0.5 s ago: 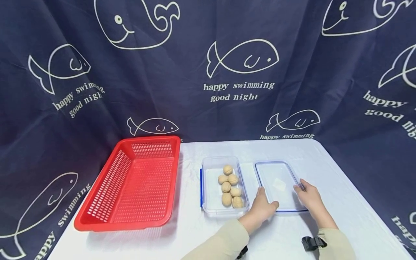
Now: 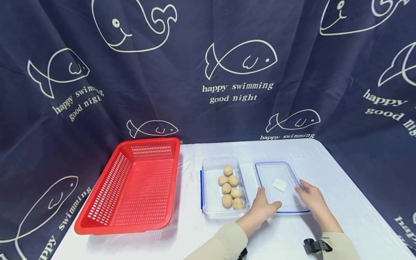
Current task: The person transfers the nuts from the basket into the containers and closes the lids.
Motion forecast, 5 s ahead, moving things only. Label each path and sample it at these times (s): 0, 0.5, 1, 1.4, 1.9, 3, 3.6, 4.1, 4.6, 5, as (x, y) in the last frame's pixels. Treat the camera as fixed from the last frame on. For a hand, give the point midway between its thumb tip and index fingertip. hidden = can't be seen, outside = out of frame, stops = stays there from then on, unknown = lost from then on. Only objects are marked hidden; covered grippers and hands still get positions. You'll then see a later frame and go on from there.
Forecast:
clear plastic lid with blue rim: (281, 186) (279, 176) (264, 162) (245, 155) (228, 150) (228, 152) (230, 173) (227, 179) (225, 182) (225, 184)
left hand: (277, 196) (276, 187) (256, 175) (234, 169) (212, 163) (206, 162) (208, 170) (209, 175) stops
right hand: (305, 184) (303, 174) (290, 163) (270, 158) (255, 154) (261, 151) (250, 161) (246, 168) (244, 171) (244, 173)

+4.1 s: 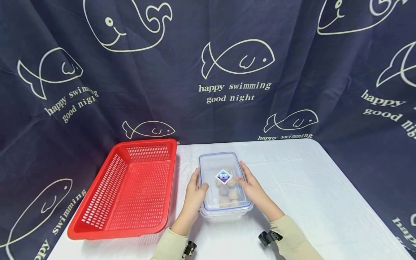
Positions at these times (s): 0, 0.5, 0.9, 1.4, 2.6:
right hand: (243, 170) (241, 173) (241, 174) (244, 179) (243, 180)

